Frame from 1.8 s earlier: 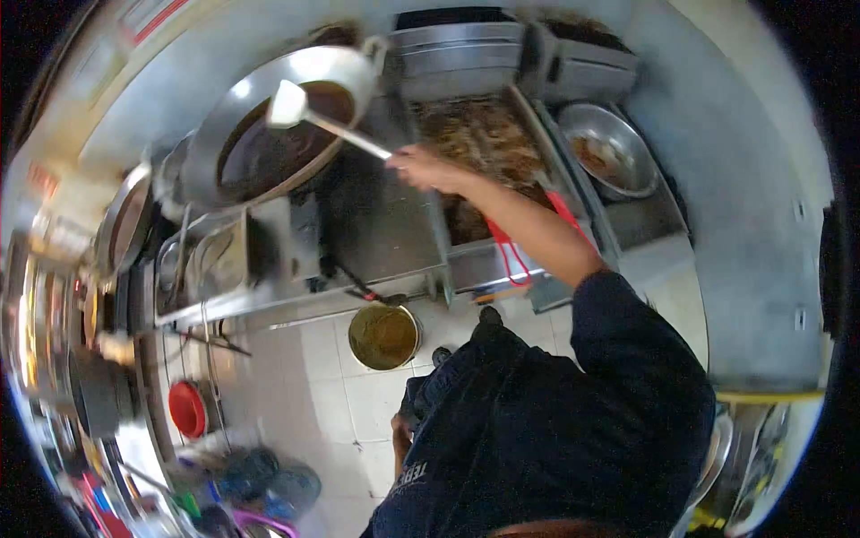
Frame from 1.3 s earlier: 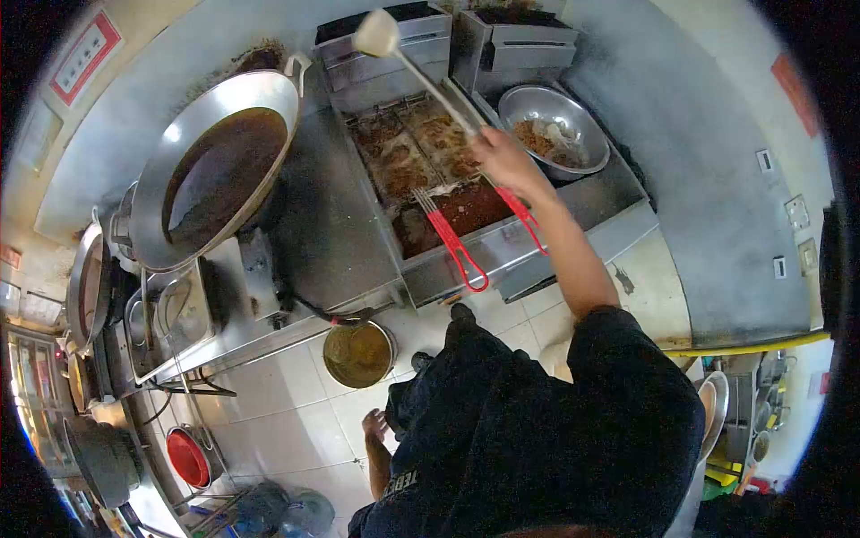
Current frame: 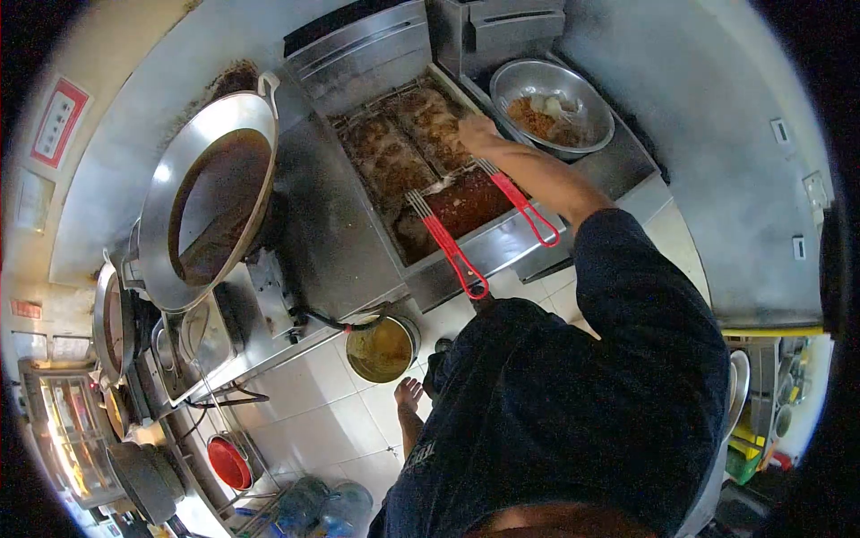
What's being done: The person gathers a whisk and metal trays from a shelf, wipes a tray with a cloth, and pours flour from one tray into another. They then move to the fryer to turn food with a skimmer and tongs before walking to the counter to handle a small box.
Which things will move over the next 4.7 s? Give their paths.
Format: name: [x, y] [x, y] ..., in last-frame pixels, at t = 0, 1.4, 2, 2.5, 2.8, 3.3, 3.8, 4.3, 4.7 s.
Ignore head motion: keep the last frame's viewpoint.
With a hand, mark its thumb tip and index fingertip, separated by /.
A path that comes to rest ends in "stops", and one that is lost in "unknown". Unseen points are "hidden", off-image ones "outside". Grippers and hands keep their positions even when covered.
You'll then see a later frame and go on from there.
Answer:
long-handled metal spatula: [456, 112] [479, 121] [474, 130] [475, 110] [473, 136] [489, 112] [491, 151] [473, 94] [385, 124]
left hand: [404, 379]/[410, 377] [423, 381]/[425, 377] [409, 373]/[414, 371] [415, 372]/[419, 371] [405, 368]/[413, 365] [419, 373]/[423, 371] [411, 371]/[417, 369] [407, 369]/[413, 366] [409, 378]/[414, 376]
right hand: [471, 135]/[470, 128] [514, 128]/[517, 128] [497, 134]/[504, 133] [505, 120]/[510, 118] [491, 134]/[495, 132] [524, 109]/[520, 104] [518, 143]/[526, 144] [511, 99]/[512, 95] [423, 154]/[418, 142]

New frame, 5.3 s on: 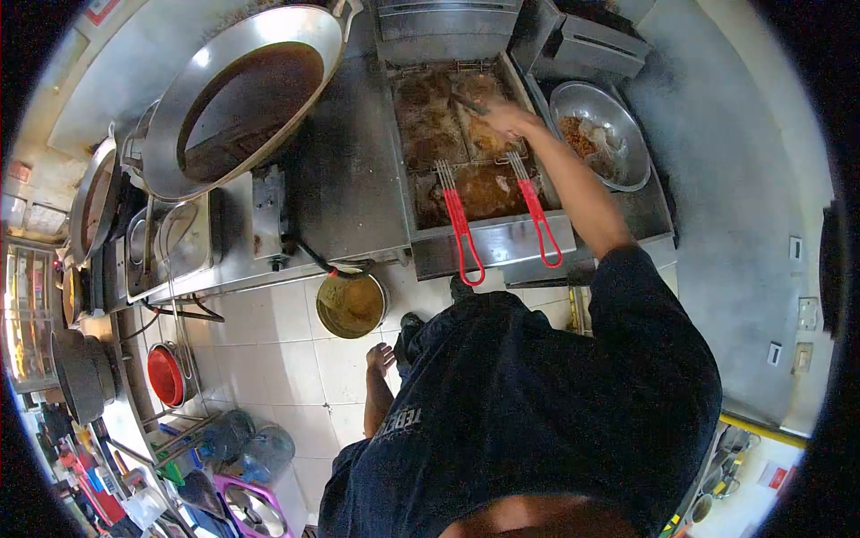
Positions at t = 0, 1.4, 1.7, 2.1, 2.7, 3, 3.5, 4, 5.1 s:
long-handled metal spatula: [466, 104] [467, 133] [481, 131] [468, 119] [473, 111] [460, 135] [488, 142] [497, 120] [508, 102]
right hand: [491, 121]/[494, 125] [490, 146]/[495, 149] [506, 146]/[512, 148] [498, 135]/[493, 128] [506, 139]/[506, 129] [482, 148]/[483, 145] [510, 147]/[512, 148] [534, 143]/[528, 131] [534, 158]/[535, 141]

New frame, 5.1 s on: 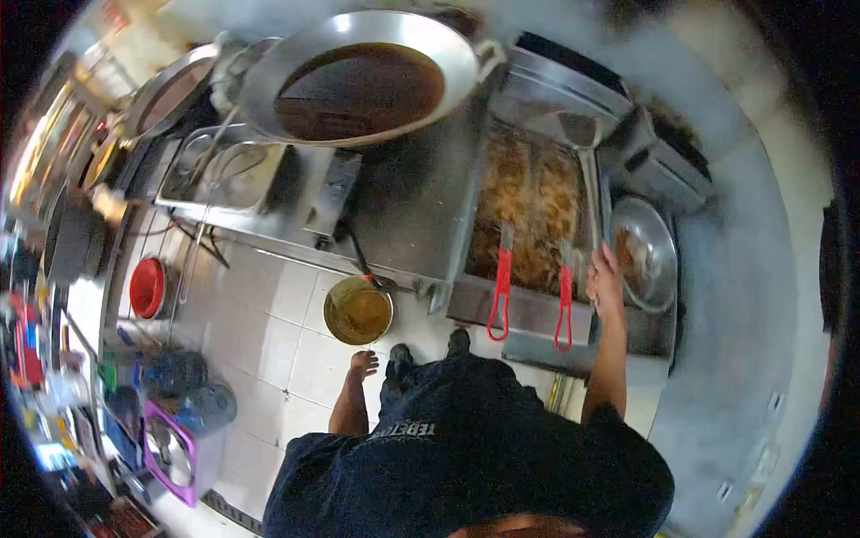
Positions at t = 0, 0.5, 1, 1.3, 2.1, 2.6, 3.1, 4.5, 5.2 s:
long-handled metal spatula: [591, 199] [423, 110] [354, 137] [337, 154] [223, 382] hidden hidden hidden hidden
left hand: [368, 351]/[375, 353] [357, 371]/[362, 373] [343, 412]/[347, 413] [350, 423]/[353, 423] [239, 485]/[242, 471] outside/[199, 536] [173, 532]/[169, 529] outside outside
right hand: [595, 254]/[599, 239] [500, 137]/[489, 102] [396, 137]/[387, 110] [361, 166]/[358, 135] [228, 501]/[214, 489] [208, 505]/[210, 503] [161, 523]/[171, 535] [168, 510]/[168, 508] [150, 518]/[151, 515]

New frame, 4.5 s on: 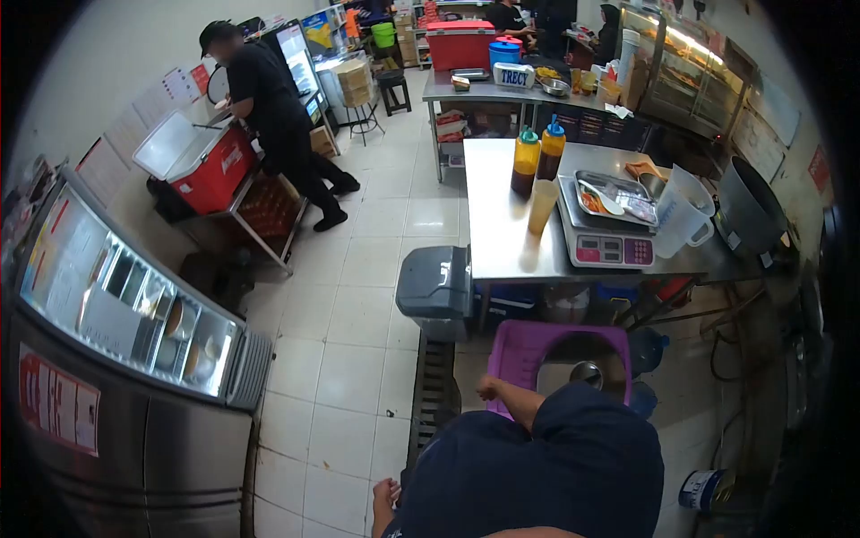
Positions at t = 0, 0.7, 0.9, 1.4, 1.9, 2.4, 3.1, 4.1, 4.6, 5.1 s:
left hand: [390, 479]/[392, 481] [292, 372]/[297, 373] [271, 330]/[274, 332] [298, 250]/[300, 253] [317, 207]/[318, 209] [342, 157]/[343, 159] [391, 123]/[393, 127] [439, 69]/[440, 67] stops
right hand: [488, 397]/[489, 395] [397, 323]/[402, 325] [394, 318]/[400, 319] [388, 270]/[389, 276] [391, 175]/[393, 179] [405, 182]/[402, 183] [452, 137]/[451, 140] [458, 97]/[457, 105] stops

